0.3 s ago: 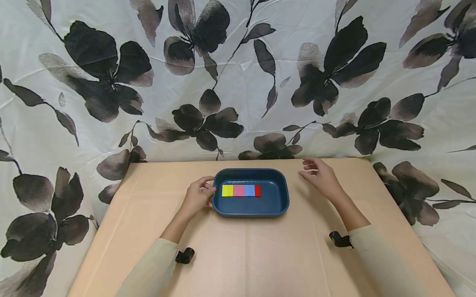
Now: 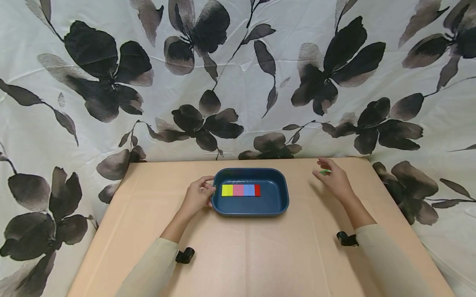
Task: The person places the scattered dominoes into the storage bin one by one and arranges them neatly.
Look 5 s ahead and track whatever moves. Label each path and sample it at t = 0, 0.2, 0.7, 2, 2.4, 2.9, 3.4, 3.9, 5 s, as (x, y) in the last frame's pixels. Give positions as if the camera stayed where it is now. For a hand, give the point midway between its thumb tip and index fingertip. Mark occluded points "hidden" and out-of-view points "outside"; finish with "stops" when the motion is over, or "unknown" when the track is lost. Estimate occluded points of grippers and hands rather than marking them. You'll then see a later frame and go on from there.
green domino: (324, 172) (324, 172) (323, 173) (322, 173) (309, 173) (290, 171) (273, 175) (264, 180) (263, 187)
right hand: (316, 165) (323, 168) (323, 170) (321, 173) (307, 174) (288, 173) (272, 178) (262, 182) (261, 188)

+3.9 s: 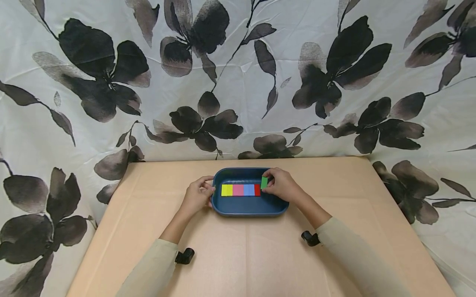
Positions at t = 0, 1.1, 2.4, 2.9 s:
green domino: (264, 183) (263, 189) (264, 190) (265, 194)

